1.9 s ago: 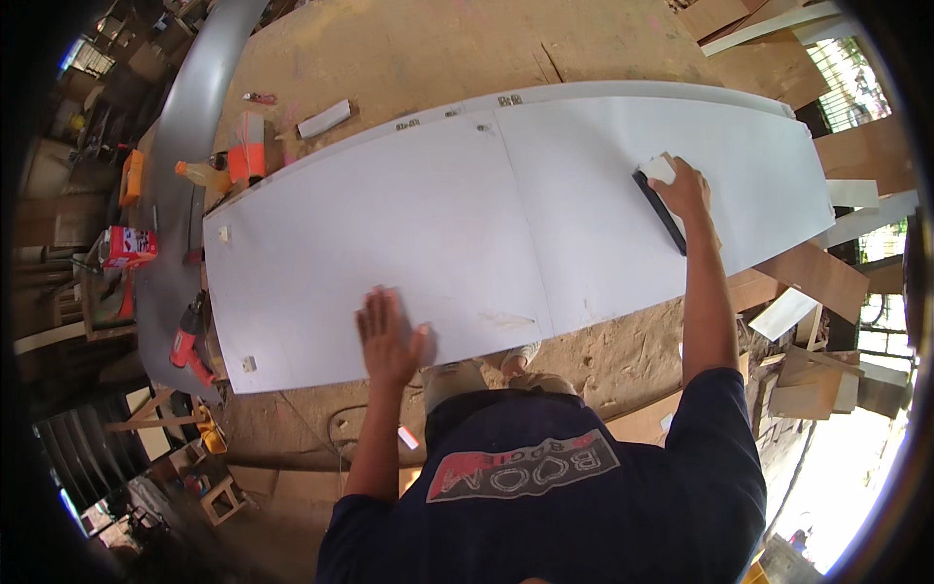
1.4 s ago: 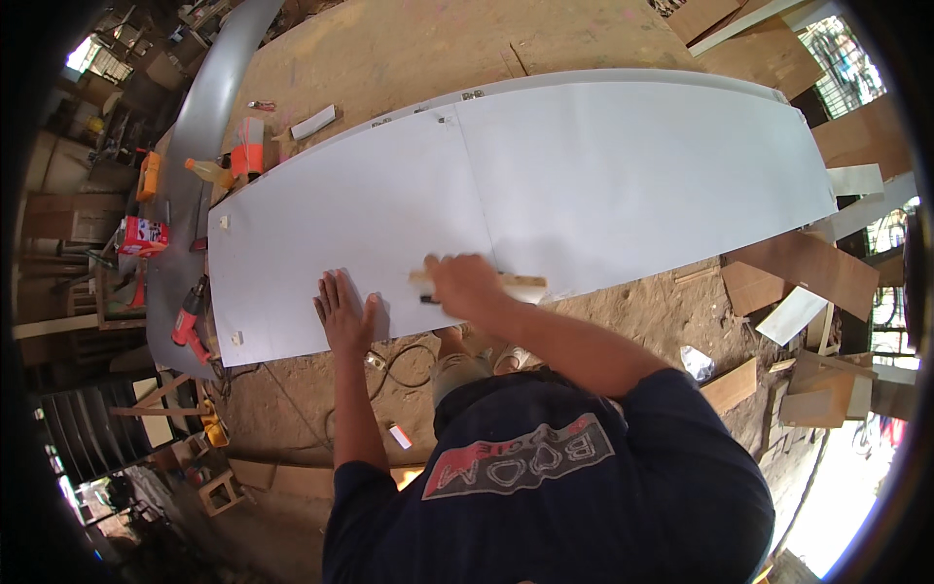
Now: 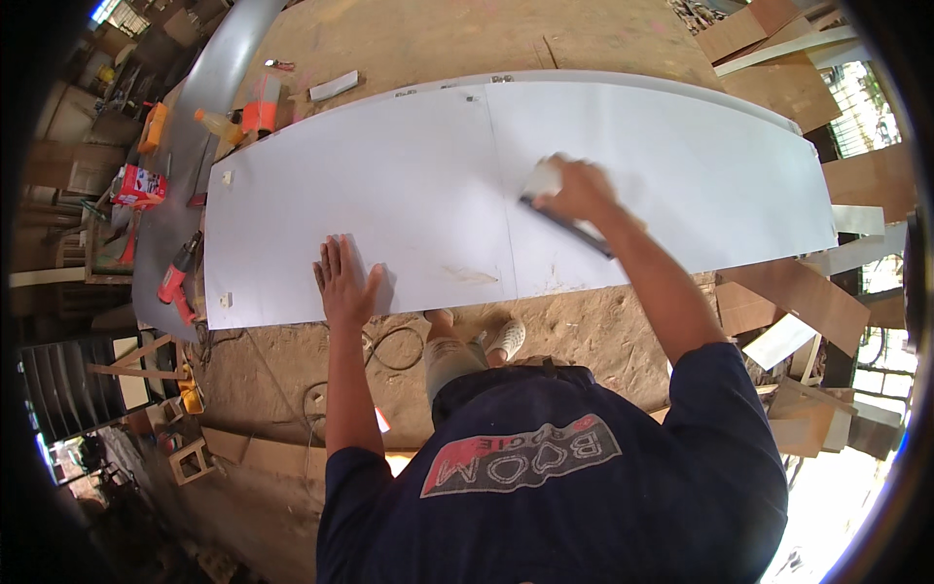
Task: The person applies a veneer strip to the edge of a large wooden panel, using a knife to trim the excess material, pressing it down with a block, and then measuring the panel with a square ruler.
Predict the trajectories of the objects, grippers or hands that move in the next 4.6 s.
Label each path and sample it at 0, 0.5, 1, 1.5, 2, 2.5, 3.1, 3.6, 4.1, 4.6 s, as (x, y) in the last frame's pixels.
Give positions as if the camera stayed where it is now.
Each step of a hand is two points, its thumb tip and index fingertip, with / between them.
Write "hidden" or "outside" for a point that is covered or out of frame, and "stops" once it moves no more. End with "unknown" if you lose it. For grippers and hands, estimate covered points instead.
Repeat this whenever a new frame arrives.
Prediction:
wooden pressing block with black padded edge: (566, 216) (528, 255) (429, 267) (657, 274) (471, 328) (555, 317) (520, 150) (533, 298) (563, 148) (636, 166)
left hand: (379, 264)/(341, 235) (372, 266)/(336, 236) (368, 263)/(333, 234) (370, 265)/(337, 235) (469, 226)/(467, 177) (458, 203)/(454, 156) (406, 173)/(394, 132) (404, 173)/(391, 132) (402, 172)/(392, 132) (396, 179)/(387, 136)
right hand: (537, 202)/(546, 172) (496, 234)/(512, 189) (424, 283)/(431, 247) (655, 234)/(686, 227) (456, 302)/(494, 289) (529, 328)/(528, 314) (482, 149)/(469, 123) (490, 306)/(484, 267) (528, 150)/(514, 117) (611, 164)/(597, 130)

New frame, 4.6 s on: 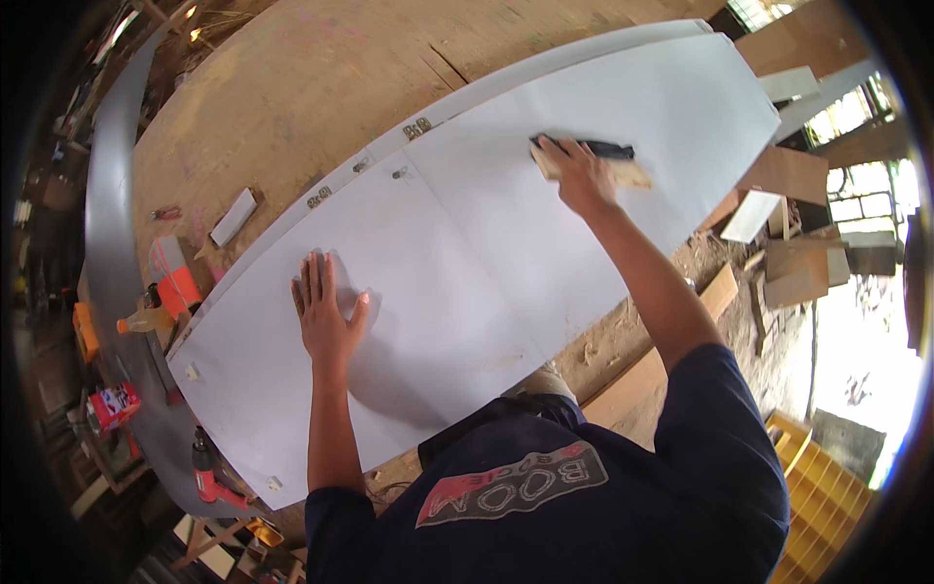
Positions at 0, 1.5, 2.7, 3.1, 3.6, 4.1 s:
wooden pressing block with black padded edge: (598, 164) (609, 382) (695, 254) (557, 349) (605, 345) (611, 376)
left hand: (361, 294)/(327, 254) (403, 275)/(372, 232) (426, 391)/(407, 348) (440, 391)/(407, 345) (478, 400)/(466, 354) (476, 399)/(464, 369)
right hand: (571, 169)/(544, 138) (598, 389)/(584, 364) (671, 233)/(669, 213) (526, 348)/(520, 320) (602, 335)/(610, 309) (617, 360)/(629, 345)

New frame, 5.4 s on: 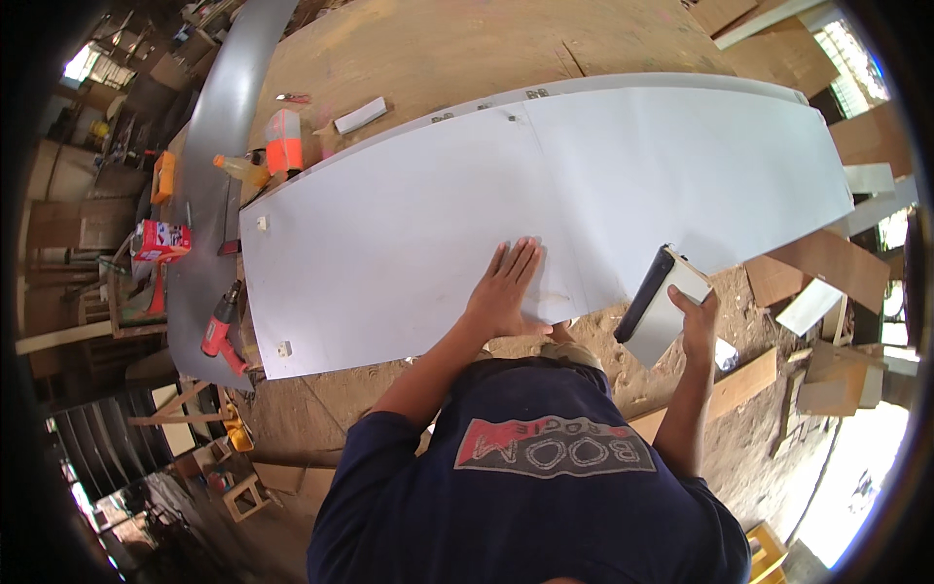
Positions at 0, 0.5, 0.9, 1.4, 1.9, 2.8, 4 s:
wooden pressing block with black padded edge: (661, 305) (679, 271) (679, 257) (677, 252) (642, 290) (590, 252) (332, 229)
left hand: (546, 330)/(534, 250) (513, 335)/(503, 285) (516, 336)/(506, 304) (490, 342)/(478, 317) (480, 345)/(472, 323) (450, 353)/(441, 329) (434, 359)/(439, 316)
right hand: (670, 289)/(677, 274) (697, 247)/(702, 230) (697, 229)/(701, 212) (697, 224)/(700, 208) (662, 262)/(668, 245) (601, 219)/(602, 203) (295, 205)/(308, 192)

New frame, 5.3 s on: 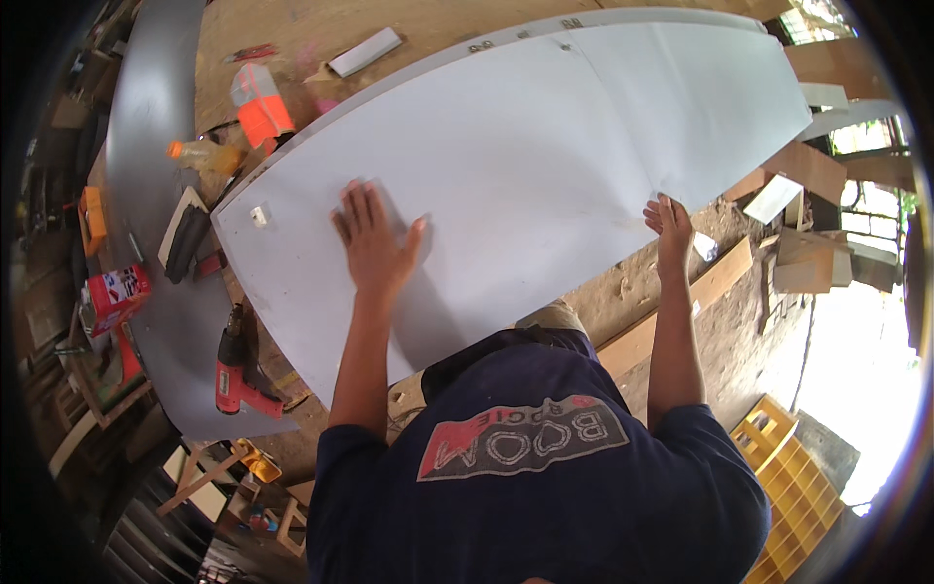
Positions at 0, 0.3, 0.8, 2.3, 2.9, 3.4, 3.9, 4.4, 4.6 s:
metal try square with red handle: (210, 261) (210, 261) (210, 261) (210, 261) (210, 261) (188, 235) (157, 255) (265, 257) (547, 253)
left hand: (420, 221)/(367, 186) (596, 341)/(601, 315) (594, 264)/(586, 241) (510, 301)/(500, 302) (239, 274)/(228, 261) (211, 247)/(202, 233) (132, 321)/(132, 290) (231, 420)/(200, 349) (389, 401)/(376, 320)
right hand: (665, 197)/(657, 194) (676, 213)/(665, 210) (676, 204)/(658, 208) (603, 243)/(582, 258) (620, 241)/(602, 263) (630, 252)/(610, 270) (628, 247)/(610, 265) (544, 306)/(543, 296) (552, 386)/(524, 322)

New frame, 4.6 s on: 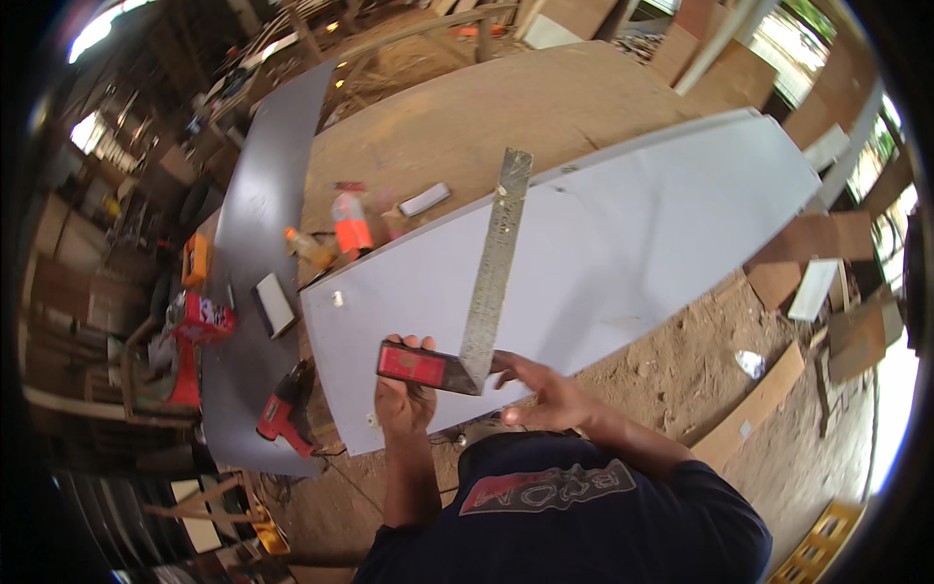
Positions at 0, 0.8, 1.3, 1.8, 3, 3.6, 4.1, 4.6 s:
metal try square with red handle: (487, 299) (719, 374) (633, 430) (643, 409) (612, 356) (631, 342) (654, 336) (669, 329)
left hand: (384, 388)/(391, 339) (587, 385)/(584, 368) (525, 385)/(510, 361) (526, 382)/(513, 359) (507, 383)/(509, 352) stops
right hand: (504, 407)/(486, 358) (711, 441)/(693, 440) (651, 444)/(643, 456) (659, 424)/(650, 437) (611, 352)/(602, 359) (635, 343)/(624, 347) (670, 336)/(648, 341) (689, 334)/(664, 337)

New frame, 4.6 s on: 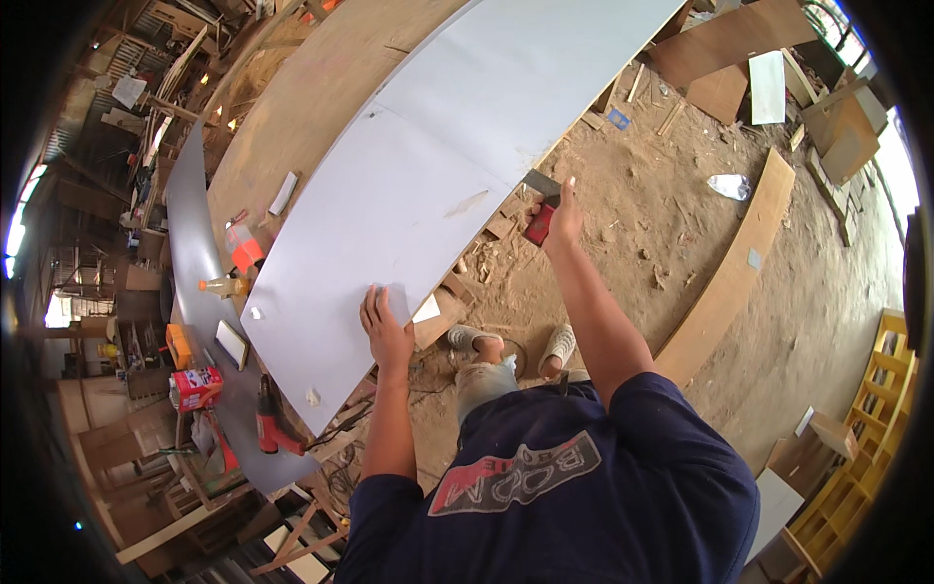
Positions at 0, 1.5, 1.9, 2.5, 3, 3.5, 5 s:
metal try square with red handle: (544, 185) (533, 182) (529, 192) (501, 242) (509, 248) (536, 215) (483, 289)
right hand: (579, 179)/(552, 196) (555, 163)/(529, 184) (555, 178)/(524, 206) (537, 228)/(509, 260) (551, 238)/(523, 268) (577, 213)/(542, 235) (513, 283)/(506, 305)

